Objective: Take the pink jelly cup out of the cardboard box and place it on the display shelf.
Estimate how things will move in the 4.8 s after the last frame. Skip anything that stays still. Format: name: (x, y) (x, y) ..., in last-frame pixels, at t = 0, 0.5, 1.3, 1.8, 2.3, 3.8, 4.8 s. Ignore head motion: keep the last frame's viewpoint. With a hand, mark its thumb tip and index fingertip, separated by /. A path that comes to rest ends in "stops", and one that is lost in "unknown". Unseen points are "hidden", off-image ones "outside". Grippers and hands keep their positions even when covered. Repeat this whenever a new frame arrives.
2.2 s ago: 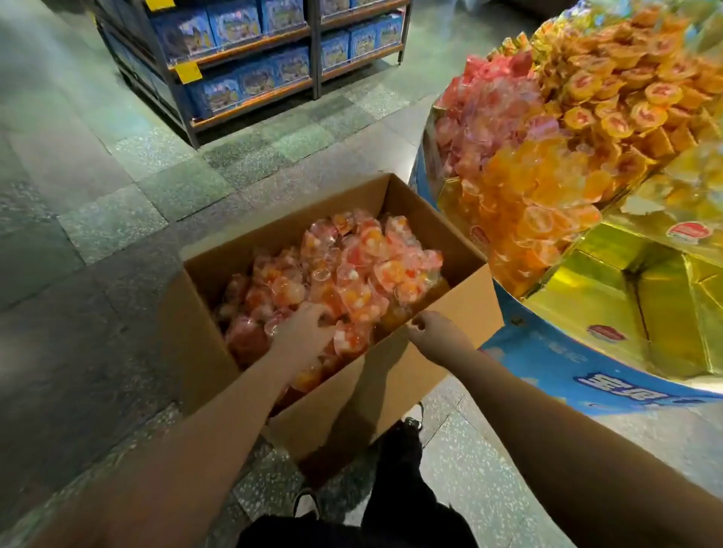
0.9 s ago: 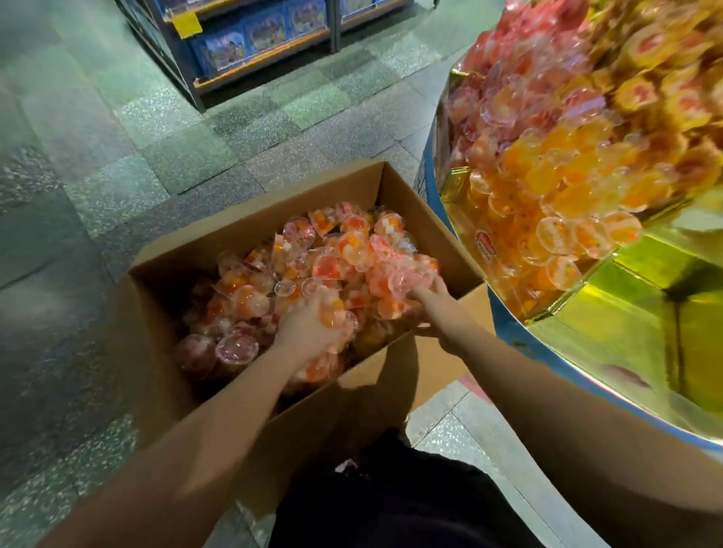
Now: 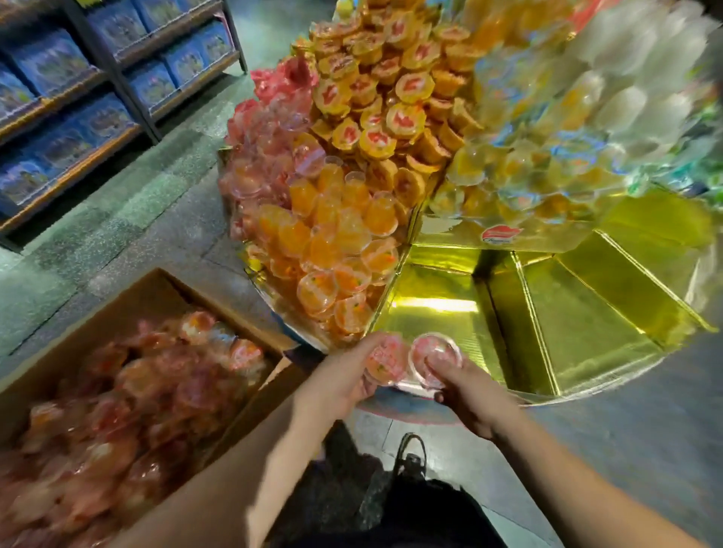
pink jelly cup: (385, 359) (453, 300) (451, 269) stops
pink jelly cup: (434, 358) (484, 309) (478, 277) stops
pink jelly cup: hidden hidden hidden hidden hidden outside (345, 319)
pink jelly cup: hidden hidden hidden hidden hidden (155, 406) (424, 340)
left hand: (389, 335)/(391, 349) (453, 285)/(458, 294) (452, 271)/(452, 276) (441, 270)/(436, 283) (289, 373)/(293, 369) (99, 534)/outside (364, 344)/(349, 304)
right hand: (421, 359)/(415, 350) (477, 305)/(482, 308) (474, 277)/(468, 293) (474, 281)/(471, 296) (350, 363)/(351, 365) (205, 404)/(165, 390) (428, 342)/(422, 328)

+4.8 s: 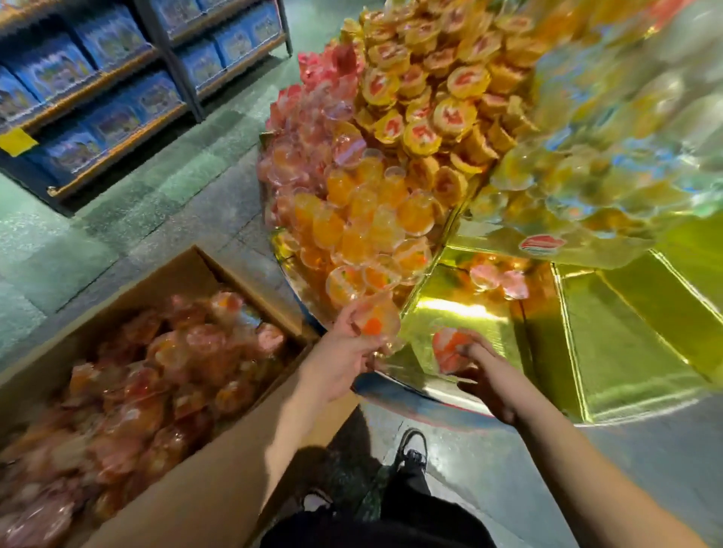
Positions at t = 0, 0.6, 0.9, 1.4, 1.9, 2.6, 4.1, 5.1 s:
pink jelly cup: (374, 320) (454, 289) (454, 284) (455, 272) stops
pink jelly cup: (452, 349) (511, 338) (515, 324) (515, 317) (518, 312) stops
pink jelly cup: hidden hidden hidden hidden hidden hidden (103, 419) (233, 341)
pink jelly cup: hidden hidden hidden hidden hidden hidden (175, 367) (305, 331)
left hand: (390, 346)/(378, 303) (463, 313)/(443, 288) (460, 302)/(437, 288) (460, 290)/(444, 278) (442, 286)/(440, 291) (352, 352)/(351, 335) (111, 414)/(118, 402) (226, 366)/(245, 334)
right hand: (455, 350)/(450, 335) (511, 320)/(496, 333) (514, 315)/(498, 333) (512, 314)/(502, 328) (514, 304)/(503, 324) (415, 344)/(418, 344) (163, 360)/(185, 366) (292, 371)/(293, 342)

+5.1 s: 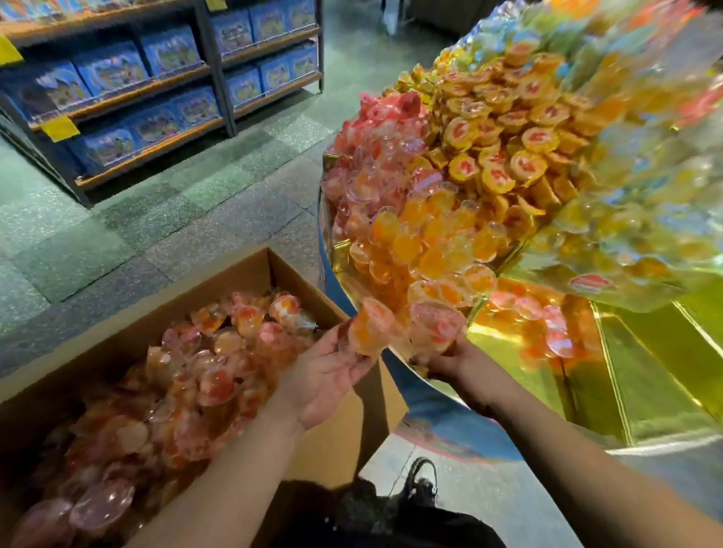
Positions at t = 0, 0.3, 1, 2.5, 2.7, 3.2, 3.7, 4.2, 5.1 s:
pink jelly cup: (372, 328) (466, 322) (513, 332) (500, 319) stops
pink jelly cup: (435, 325) (518, 339) (560, 343) (530, 333) stops
pink jelly cup: hidden hidden hidden hidden hidden hidden hidden (218, 437) (321, 380)
pink jelly cup: hidden hidden hidden hidden hidden hidden hidden (292, 390) (389, 370)
left hand: (358, 350)/(369, 324) (465, 351)/(463, 319) (525, 354)/(508, 333) (507, 352)/(491, 338) (503, 357)/(493, 341) (292, 394)/(285, 376) (224, 473)/(214, 452) (226, 447)/(214, 416) (318, 370)/(318, 363)
right hand: (413, 362)/(409, 337) (489, 369)/(492, 346) (537, 356)/(538, 340) (521, 356)/(529, 357) (523, 359)/(524, 356) (349, 377)/(345, 373) (290, 410)/(290, 382) (302, 390)/(293, 370) (389, 362)/(388, 358)

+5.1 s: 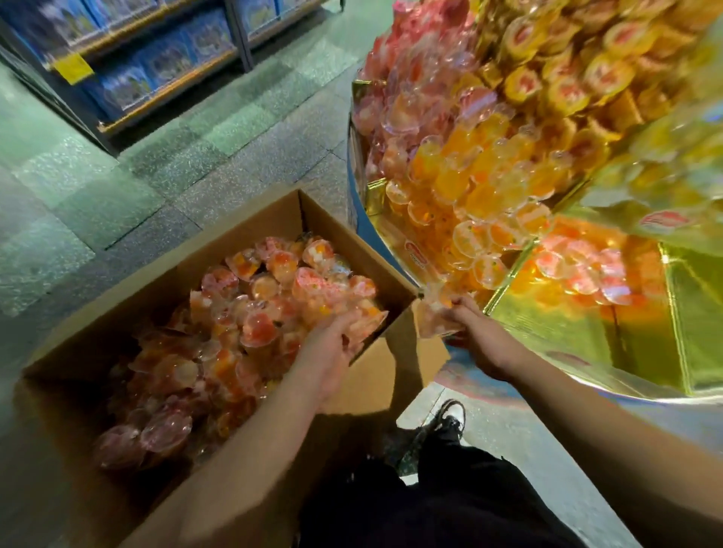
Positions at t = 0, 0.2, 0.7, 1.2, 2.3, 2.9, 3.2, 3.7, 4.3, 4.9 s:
pink jelly cup: (364, 324) (447, 309) (586, 312) (590, 306) stops
pink jelly cup: (436, 315) (509, 324) (618, 342) (623, 330) (622, 318) stops
pink jelly cup: hidden hidden hidden hidden hidden hidden hidden (226, 386) (227, 379) (454, 290)
pink jelly cup: hidden hidden hidden hidden hidden hidden hidden (292, 344) (299, 333) (500, 304)
left hand: (361, 314)/(360, 308) (445, 298)/(454, 294) (607, 282)/(585, 305) (603, 301)/(581, 305) (582, 291)/(569, 306) (421, 286)/(419, 286) (296, 357)/(299, 349) (252, 381)/(227, 373) (230, 376)/(217, 372) (444, 297)/(439, 282)
right hand: (437, 307)/(434, 303) (523, 307)/(503, 315) (635, 332)/(616, 325) (637, 310)/(616, 330) (639, 310)/(617, 331) (491, 292)/(493, 295) (367, 321)/(369, 320) (299, 356)/(291, 323) (298, 336)/(296, 309) (510, 301)/(495, 304)

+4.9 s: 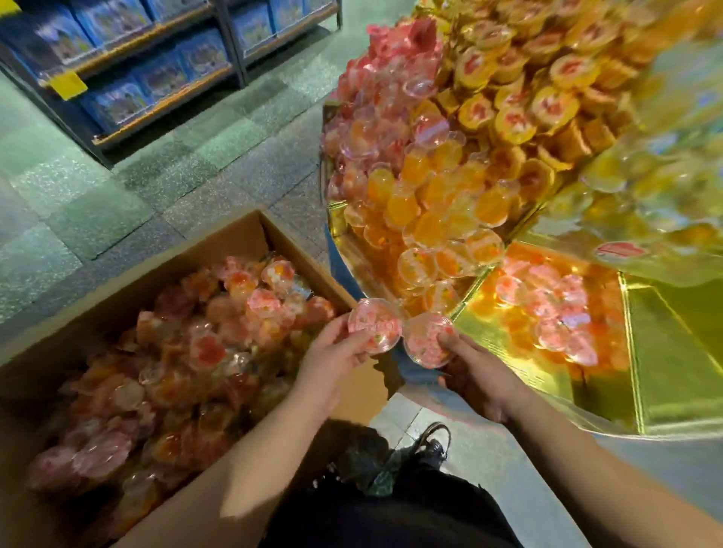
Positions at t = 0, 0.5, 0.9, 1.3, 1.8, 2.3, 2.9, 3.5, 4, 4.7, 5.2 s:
pink jelly cup: (374, 325) (491, 325) (486, 320) (486, 314) stops
pink jelly cup: (428, 339) (537, 344) (527, 331) (514, 326) (521, 320) stops
pink jelly cup: (207, 349) (207, 349) (207, 349) (207, 349) (207, 349) (207, 349) (207, 349) (201, 338) (203, 328) (450, 345) (481, 345)
pink jelly cup: hidden hidden hidden hidden hidden hidden (242, 312) (249, 304) (252, 297) (529, 372) (593, 382)
left hand: (370, 330)/(366, 315) (495, 329)/(485, 317) (492, 328)/(489, 323) (489, 320)/(487, 315) (498, 312)/(486, 318) (441, 341)/(440, 331) (194, 409)/(181, 395) (194, 364)/(212, 329) (197, 330)/(196, 307) (450, 332)/(454, 327) (489, 335)/(476, 335)
right hand: (438, 336)/(427, 337) (545, 345)/(534, 351) (533, 334)/(520, 343) (523, 326)/(498, 338) (517, 315)/(501, 339) (477, 350)/(475, 357) (270, 363)/(275, 353) (265, 315)/(247, 285) (249, 314)/(257, 276) (503, 386)/(525, 349) (575, 397)/(592, 364)

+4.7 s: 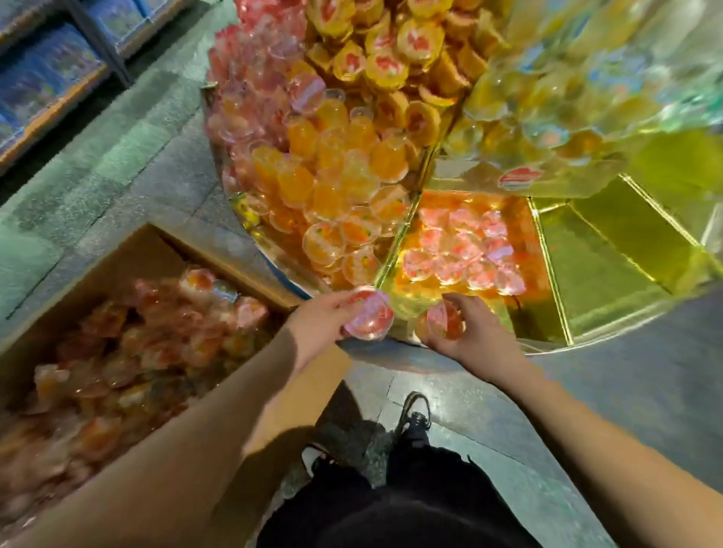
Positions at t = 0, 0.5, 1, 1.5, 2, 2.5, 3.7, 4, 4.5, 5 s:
pink jelly cup: (368, 314) (413, 303) (404, 309) (406, 303) (406, 297) (409, 299) hidden hidden hidden hidden
pink jelly cup: (444, 321) (518, 310) (511, 320) (513, 321) (515, 325) (525, 324) hidden hidden hidden hidden
left hand: (360, 302)/(367, 295) (416, 291)/(406, 294) (394, 299)/(397, 287) (406, 290)/(398, 286) (399, 290)/(404, 278) (404, 309)/(407, 295) (71, 470)/(49, 440) (101, 444)/(87, 407) (97, 436)/(95, 401) (66, 426)/(73, 425)
right hand: (426, 341)/(443, 298) (506, 329)/(517, 293) (526, 330)/(511, 301) (529, 316)/(514, 312) (541, 328)/(526, 315) (526, 334)/(518, 320) (195, 364)/(182, 326) (224, 339)/(196, 316) (219, 347)/(195, 333) (197, 352)/(188, 331)

